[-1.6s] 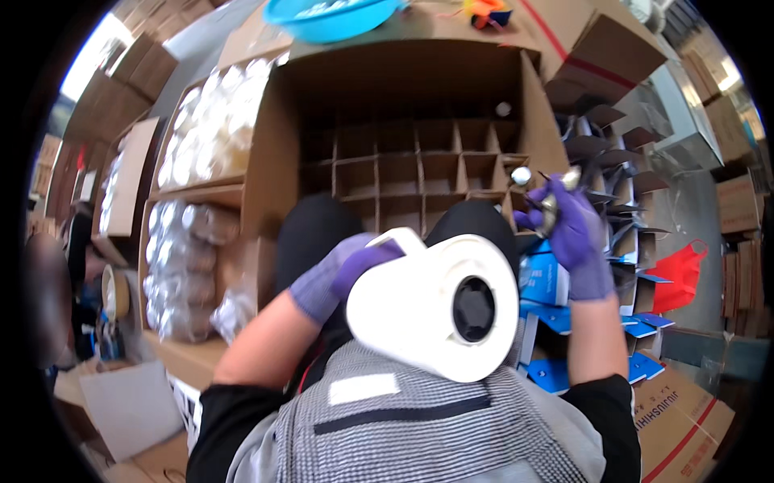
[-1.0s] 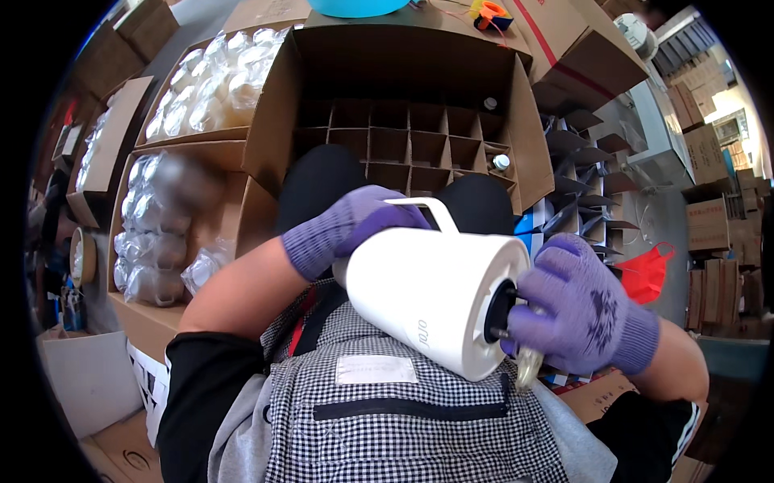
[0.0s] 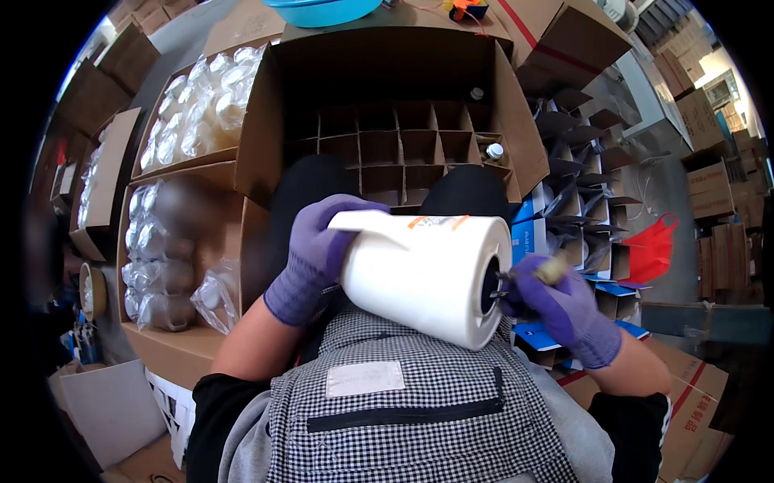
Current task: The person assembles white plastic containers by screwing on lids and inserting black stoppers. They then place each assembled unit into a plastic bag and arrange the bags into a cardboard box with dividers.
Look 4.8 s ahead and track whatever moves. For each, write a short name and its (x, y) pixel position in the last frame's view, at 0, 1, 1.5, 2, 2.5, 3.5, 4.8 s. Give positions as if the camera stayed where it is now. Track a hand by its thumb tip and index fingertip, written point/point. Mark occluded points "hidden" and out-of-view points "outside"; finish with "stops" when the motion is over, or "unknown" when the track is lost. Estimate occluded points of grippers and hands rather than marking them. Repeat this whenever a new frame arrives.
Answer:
white thermos jug with handle: (423, 278) (414, 195) (410, 212) (434, 218) (425, 212) stops
two-pronged metal wrench: (532, 283) (515, 158) (480, 166) (483, 164) stops
clear plastic bag: hidden hidden hidden (253, 117) (241, 75) (276, 67) (426, 96)
left hand: (360, 219)/(373, 215) (365, 207)/(367, 193) (384, 268)/(371, 256) (247, 103)/(244, 103) (237, 69)/(240, 69) (296, 77)/(294, 72) (363, 170)/(369, 155)
right hand: (514, 297)/(513, 283) (518, 167)/(514, 160) (478, 158)/(474, 139) (382, 166)/(360, 160) (344, 116)/(335, 95) (336, 99)/(365, 80) (495, 160)/(495, 148)

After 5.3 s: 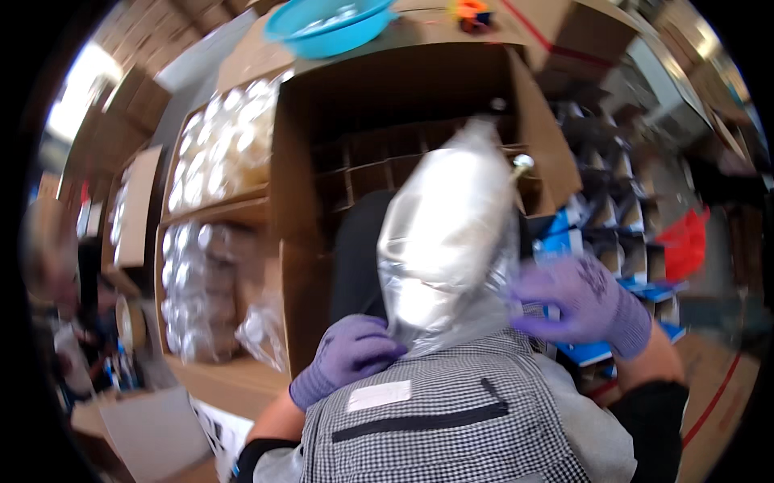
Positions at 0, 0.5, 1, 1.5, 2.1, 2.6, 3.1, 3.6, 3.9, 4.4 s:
white thermos jug with handle: (445, 235) (421, 222) (682, 253) (653, 247) hidden hidden hidden hidden hidden hidden
clear plastic bag: (447, 242) (428, 251) (688, 258) (653, 247) hidden hidden hidden hidden hidden hidden
white thermos jug with handle: (302, 137) (302, 137) (302, 137) (302, 137) (302, 137) (302, 137) (302, 137) (302, 137) (316, 144) (256, 122)
white cup-shaped lid: hidden hidden hidden hidden hidden (302, 119) (258, 132) (375, 122) (362, 162) (361, 151)
left hand: (391, 365)/(395, 348) (326, 335)/(332, 320) (419, 272)/(428, 263) (406, 279)/(412, 271) (394, 258)/(400, 237) (300, 135)/(285, 128) (268, 132)/(253, 126) (282, 110)/(265, 93) (320, 124)/(305, 109) (243, 140)/(216, 122)
right hand: (511, 311)/(494, 293) (464, 235)/(461, 227) (686, 275)/(690, 271) (646, 264)/(650, 262) (663, 263)/(669, 260) (531, 228)/(535, 204) (501, 203)/(500, 176) (367, 134)/(376, 95) (367, 177)/(349, 146) (381, 146)/(382, 129)

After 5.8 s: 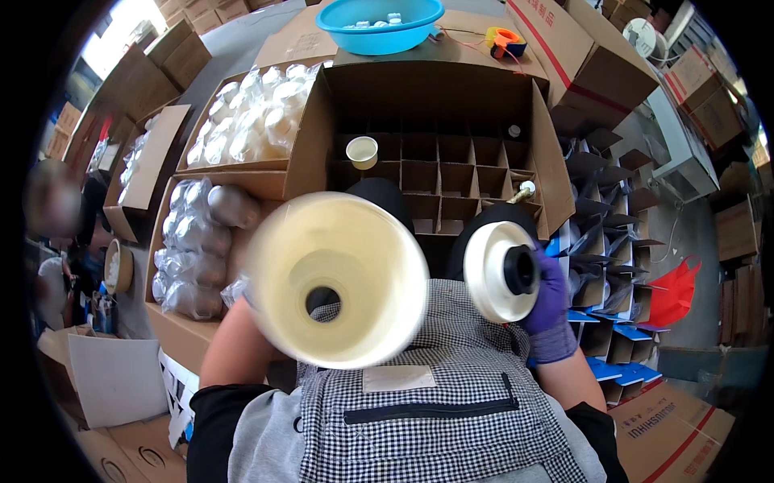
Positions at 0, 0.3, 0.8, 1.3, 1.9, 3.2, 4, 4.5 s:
white thermos jug with handle: (336, 280) (324, 267) (334, 275) (334, 274) (341, 269) (343, 265) (284, 255) (257, 256)
round white base cap with black plug: (503, 270) (447, 310) (447, 320) (438, 315) (441, 312) (439, 308) (461, 221) (444, 186)
left hand: (328, 243)/(351, 233) (392, 244)/(415, 222) (413, 249)/(434, 232) (414, 273)/(428, 267) (434, 285)/(444, 283) (427, 252)/(439, 259) (316, 213)/(348, 212) (288, 222)/(306, 218)
right hand: (538, 254)/(513, 236) (468, 292)/(468, 259) (461, 327)/(459, 286) (462, 307)/(448, 285) (455, 325)/(457, 278) (447, 317)/(445, 280) (466, 236)/(472, 201) (456, 167)/(467, 152)

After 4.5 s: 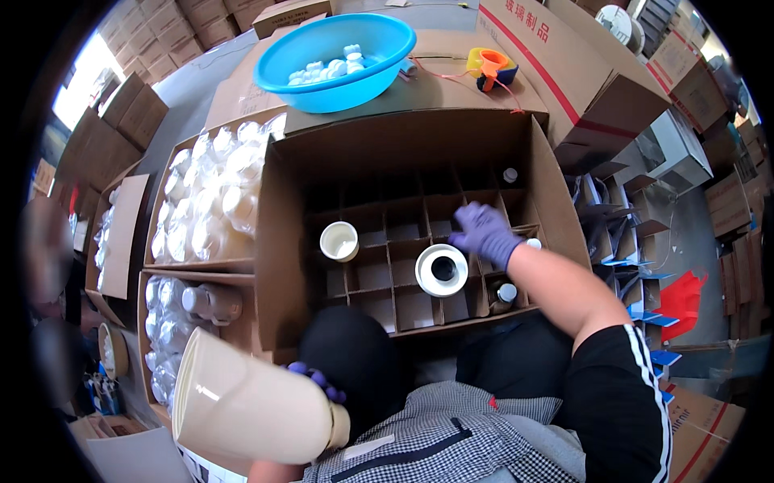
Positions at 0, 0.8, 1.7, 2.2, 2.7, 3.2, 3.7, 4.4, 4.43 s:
white thermos jug with handle: (254, 405) (290, 369) (371, 400) (508, 423) (553, 448) (570, 465) (561, 384) (554, 397) (555, 399)
white cup-shaped lid: (339, 242) (339, 242) (339, 242) (339, 242) (339, 242) (339, 242) (339, 242) (477, 402) (484, 403)
silver glass vacuum liner: (510, 178) (513, 174) (525, 421) (526, 442) (526, 466) (556, 480) (539, 369) hidden hidden
left hand: (277, 370)/(297, 372) (371, 304)/(382, 309) (320, 403)/(324, 372) (479, 426)/(484, 380) outside outside (452, 286)/(444, 240) (466, 412)/(529, 340) (480, 416)/(534, 337)
right hand: (454, 239)/(464, 216) (547, 177)/(554, 160) (558, 425)/(557, 361) (556, 435)/(572, 369) (551, 421)/(554, 370) (557, 413)/(548, 374) (568, 376)/(556, 349) (551, 401)/(547, 360) (553, 402)/(550, 362)

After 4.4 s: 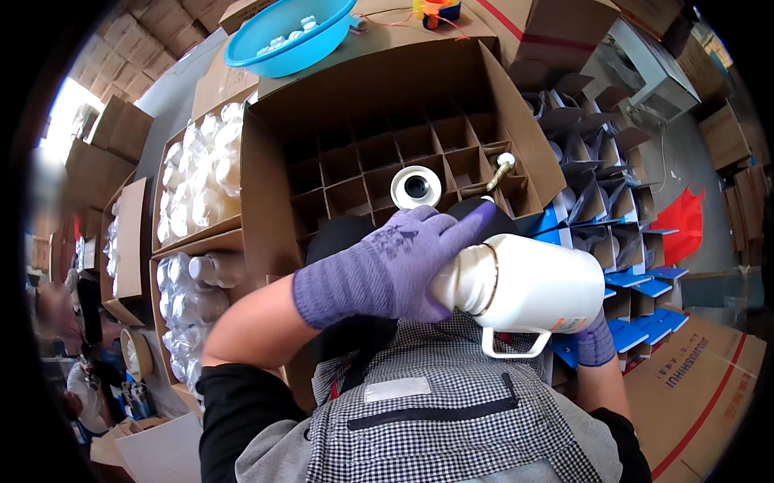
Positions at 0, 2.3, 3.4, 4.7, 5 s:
white thermos jug with handle: (535, 286) (368, 273) (425, 416) (431, 381) (461, 310)
white cup-shaped lid: (447, 283) hidden hidden (349, 355) (351, 360)
round white base cap with black plug: (415, 188) (528, 275) (512, 451) (468, 454) (535, 328)
left hand: (450, 303)/(486, 208) (317, 292)/(316, 269) unknown
right hand: (538, 297)/(529, 256) (515, 282)/(543, 227) (500, 464)/(478, 479) (487, 463)/(446, 431) (530, 305)/(495, 250)

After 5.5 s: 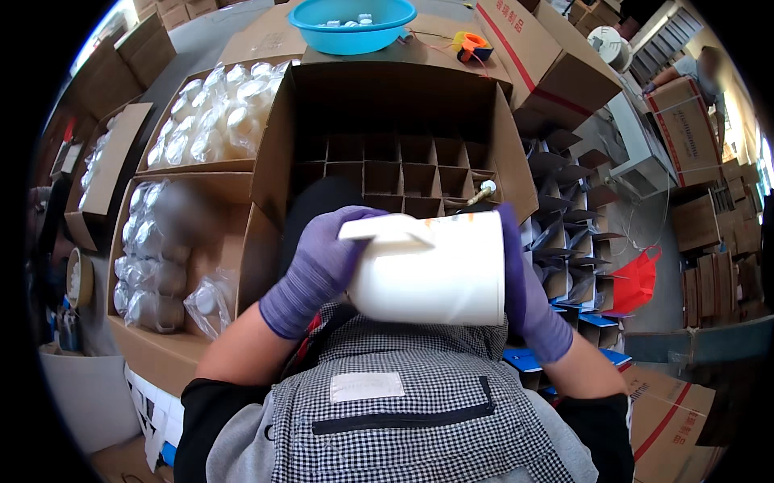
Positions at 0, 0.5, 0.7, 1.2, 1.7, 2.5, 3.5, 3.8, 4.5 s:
two-pronged metal wrench: (481, 193) (481, 193) (481, 193) (481, 193) (495, 199) (536, 219) (537, 335) (529, 346) (537, 344)
white thermos jug with handle: (426, 268) (434, 285) (434, 295) (430, 309) (413, 251) (416, 301) (424, 312) (438, 320) (433, 304)
white cup-shaped lid: (332, 309) (343, 313) (349, 313) (360, 313) hidden hidden hidden hidden hidden
round white base cap with black plug: (504, 268) (510, 278) (500, 292) (484, 307) (432, 249) (451, 298) (472, 319) (491, 324) (486, 314)
left hand: (384, 229)/(386, 224) (390, 240)/(400, 241) (392, 252)/(398, 248) (412, 256)/(416, 265) (380, 217)/(393, 221) (420, 254)/(433, 263) (398, 230)/(403, 238) (423, 234)/(431, 253) (382, 229)/(393, 230)
right hand: (486, 266)/(476, 220) (499, 330)/(499, 226) (500, 304)/(495, 250) (461, 367)/(458, 267) (468, 215)/(467, 187) (508, 219)/(501, 197) (536, 331)/(530, 325) (535, 342)/(518, 341) (536, 336)/(535, 327)

